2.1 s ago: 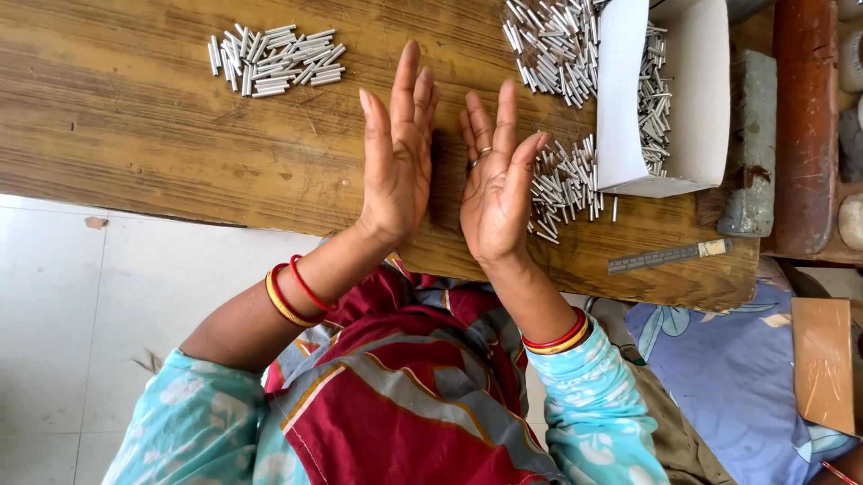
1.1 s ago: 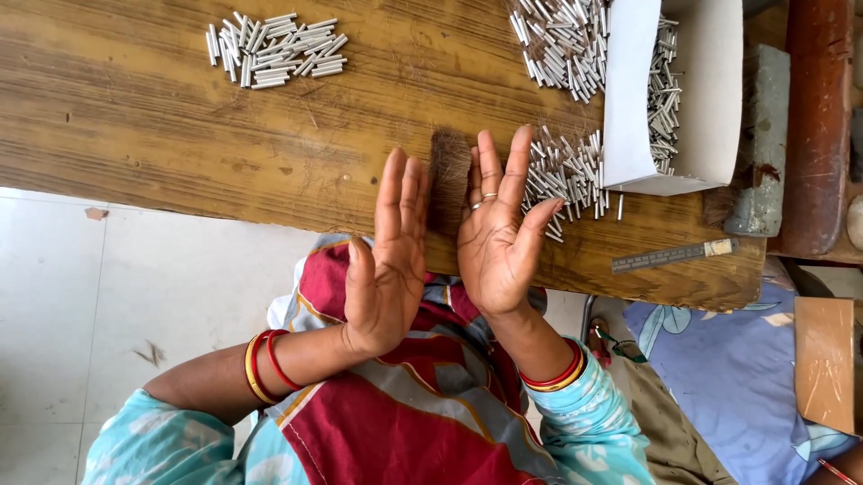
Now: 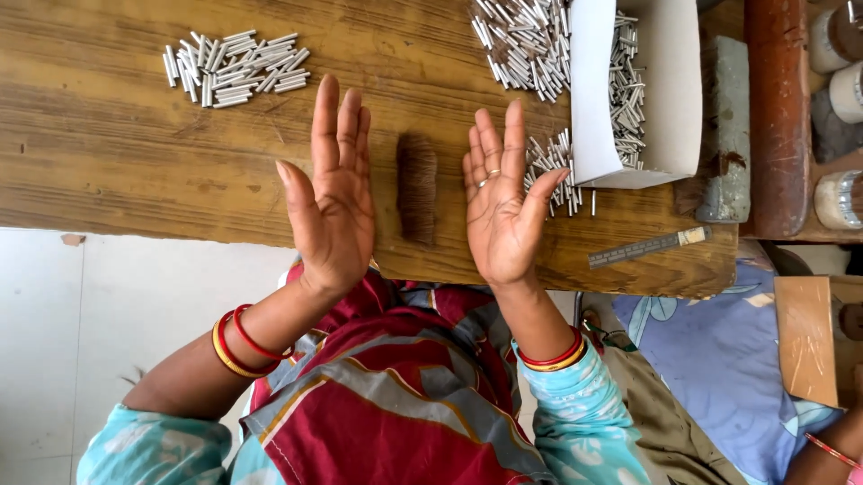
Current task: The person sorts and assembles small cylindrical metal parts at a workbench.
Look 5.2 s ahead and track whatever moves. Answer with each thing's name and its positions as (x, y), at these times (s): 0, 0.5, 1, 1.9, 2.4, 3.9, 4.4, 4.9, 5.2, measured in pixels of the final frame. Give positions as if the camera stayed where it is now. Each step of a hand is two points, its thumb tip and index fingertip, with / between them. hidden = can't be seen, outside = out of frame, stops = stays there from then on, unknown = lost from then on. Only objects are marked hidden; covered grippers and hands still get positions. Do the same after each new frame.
pile of small silver metal tubes: (236, 67) (236, 67) (254, 57) (275, 107) stops
left hand: (277, 165)/(331, 92) (383, 270)/(394, 187) (289, 67)/outside (381, 211)/(359, 141) (402, 252)/(407, 182) (327, 186)/(365, 110) (403, 243)/(417, 219) (406, 251)/(415, 228) (408, 254)/(420, 229)
right hand: (565, 170)/(511, 102) (541, 200)/(522, 138) (544, 188)/(515, 118) (533, 211)/(507, 139) (440, 243)/(471, 180) (535, 184)/(501, 109) (430, 237)/(434, 214) (428, 238)/(431, 218) (434, 239)/(434, 222)

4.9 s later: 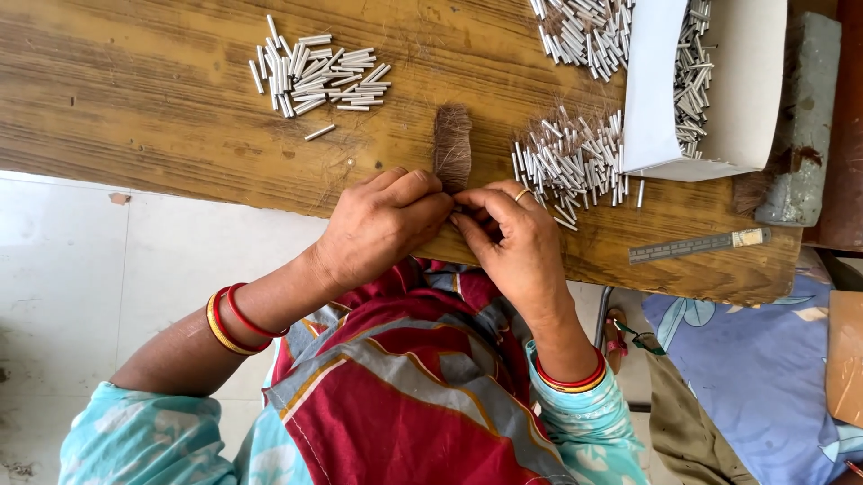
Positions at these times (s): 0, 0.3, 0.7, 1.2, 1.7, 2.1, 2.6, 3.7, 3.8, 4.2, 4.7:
small silver metal tube: (320, 132) (320, 132) (320, 132) (320, 132) (320, 132) (320, 132) (320, 132) (468, 199) (474, 197) (474, 197) (478, 202)
small tuft of brown bristles: hidden hidden hidden (459, 206) (473, 208) (474, 199) (482, 192) (508, 189) stops
left hand: (433, 229)/(445, 207) (435, 233)/(449, 208) (435, 232)/(451, 208) (434, 231)/(451, 205) (451, 204)/(462, 209) (451, 197)/(464, 205) (449, 190)/(462, 196) (448, 193)/(468, 188) (457, 192)/(477, 190) (469, 196)/(482, 197) (459, 213)/(491, 146)
right hand: (457, 219)/(462, 198) (462, 220)/(464, 203) (460, 221)/(462, 202) (459, 220)/(463, 202) (469, 224)/(474, 186) (473, 207)/(475, 191) (512, 195)/(514, 182) (499, 194)/(498, 186) (500, 194)/(502, 185) (493, 190)/(495, 187) (502, 189)/(497, 187)

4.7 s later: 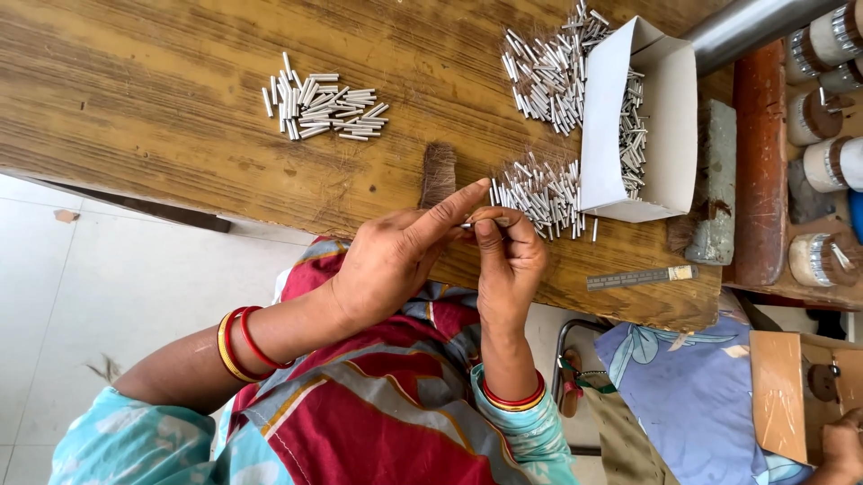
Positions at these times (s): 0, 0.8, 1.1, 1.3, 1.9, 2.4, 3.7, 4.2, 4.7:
strip of brown bristles: (438, 178) (438, 178) (438, 178) (438, 178) (438, 178) (438, 178) (440, 192) (447, 205) (447, 197)
small silver metal tube: (467, 226) (463, 228) (464, 225) (469, 225) (467, 221) (483, 221) hidden hidden hidden
small tuft of brown bristles: (491, 222) (479, 227) (476, 223) (479, 220) (462, 207) (470, 207) hidden hidden hidden
left hand: (445, 239)/(478, 181) (430, 244)/(478, 185) (438, 242)/(481, 184) (449, 238)/(464, 168) (454, 225)/(457, 217) (389, 213)/(390, 196) (448, 255)/(464, 173) (401, 185)/(430, 131) (422, 254)/(442, 235)
right hand: (482, 222)/(477, 220) (465, 234)/(470, 215) (473, 225)/(472, 216) (470, 229)/(470, 213) (466, 229)/(493, 204) (479, 226)/(507, 200) (509, 211)/(542, 189) (554, 208)/(527, 144) (456, 248)/(460, 229)

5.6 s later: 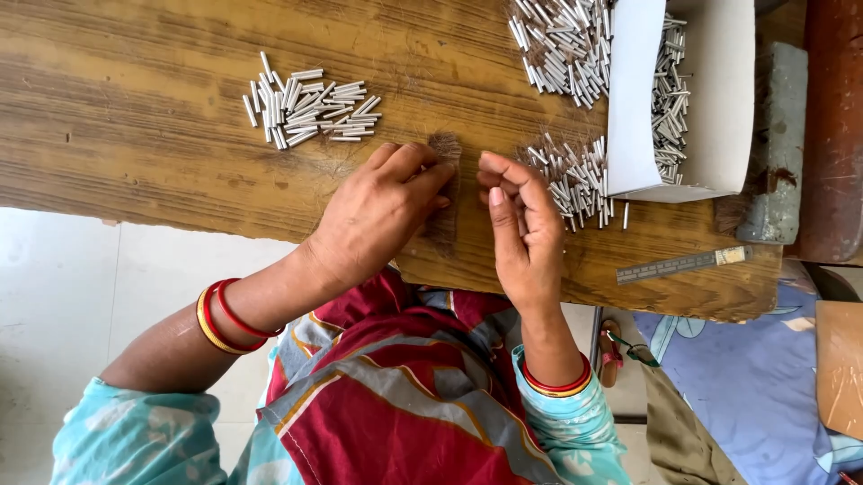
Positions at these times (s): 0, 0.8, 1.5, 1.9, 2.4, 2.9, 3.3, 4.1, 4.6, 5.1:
strip of brown bristles: (442, 189) (447, 170) (441, 171) (444, 172) (444, 177) (445, 164) (435, 154) stops
left hand: (440, 204)/(451, 167) (447, 110)/(446, 104) (406, 150)/(414, 89) (429, 228)/(447, 204) (396, 174)/(414, 106) (427, 222)/(443, 202) (432, 228)/(436, 213) (440, 215)/(444, 195) (448, 201)/(462, 208) (443, 192)/(456, 199)
right hand: (493, 190)/(491, 158) (477, 174)/(513, 92) (526, 179)/(521, 115) (565, 204)/(535, 129) (563, 195)/(534, 118) (456, 222)/(458, 188) (454, 224)/(457, 197) (455, 214)/(458, 185) (467, 208)/(471, 195) (483, 198)/(483, 189)

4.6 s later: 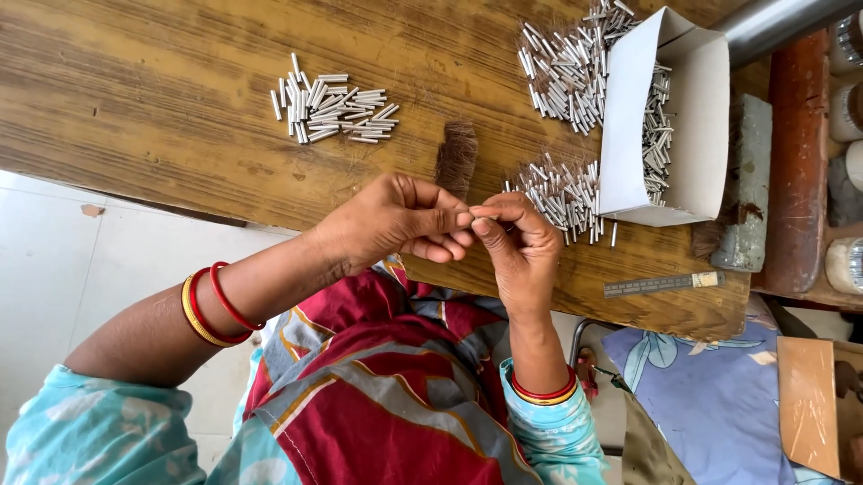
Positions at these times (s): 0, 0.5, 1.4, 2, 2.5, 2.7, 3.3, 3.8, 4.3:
small tuft of brown bristles: (472, 216) (476, 213) (493, 216) (511, 210) (510, 216) (511, 210) (502, 213) (498, 218) (493, 211)
left hand: (457, 216)/(468, 225) (452, 208)/(463, 216) (305, 63)/(295, 65) (415, 158)/(427, 143) (474, 219)/(484, 218) (467, 227)/(492, 188) (458, 231)/(496, 173) (451, 237)/(494, 177) (468, 231)/(484, 168)
right hand: (474, 224)/(478, 212) (489, 216)/(489, 208) (490, 216)/(490, 210) (512, 218)/(505, 212) (497, 215)/(495, 214) (508, 212)/(503, 210) (495, 213)/(492, 208) (481, 224)/(493, 197) (489, 219)/(486, 206)

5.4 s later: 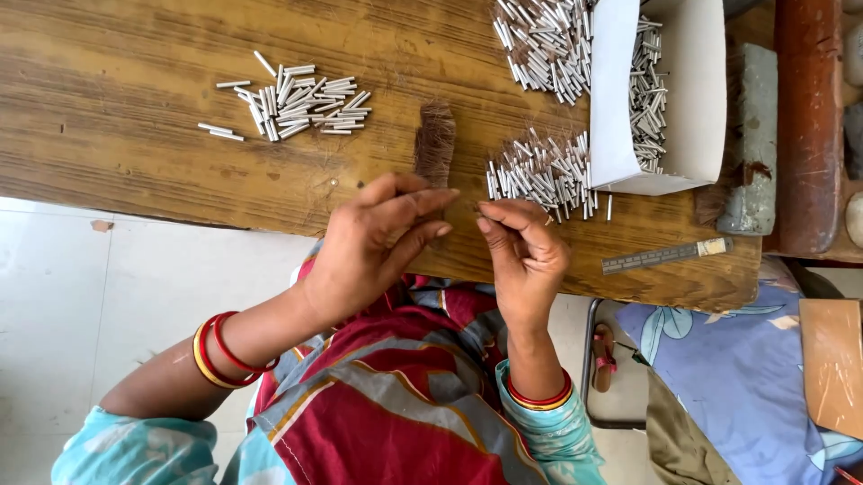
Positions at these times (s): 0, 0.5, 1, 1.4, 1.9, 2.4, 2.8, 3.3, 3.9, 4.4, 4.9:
small tuft of brown bristles: (477, 209) (461, 219) (482, 213) hidden hidden hidden hidden hidden hidden hidden hidden
small silver metal tube: (485, 217) (464, 224) (488, 222) hidden hidden hidden hidden hidden hidden hidden hidden
small tuft of brown bristles: hidden hidden hidden hidden hidden hidden hidden hidden (445, 198) (464, 207) (462, 204)
left hand: (438, 235)/(450, 198) (446, 226)/(453, 217) (438, 238)/(464, 204) (395, 234)/(426, 198) (393, 271)/(418, 235) (359, 178)/(393, 118) (414, 225)/(430, 201) (419, 227)/(428, 206) (423, 212)/(429, 194) (435, 209)/(449, 214) (436, 200)/(448, 208)
right hand: (484, 222)/(491, 208) (465, 230)/(477, 225) (474, 226)/(496, 211) (496, 215)/(525, 196) (446, 231)/(463, 208) (545, 190)/(516, 118) (449, 218)/(454, 195) (442, 221)/(445, 197) (443, 218)/(446, 185) (456, 215)/(460, 200) (476, 205)/(476, 197)

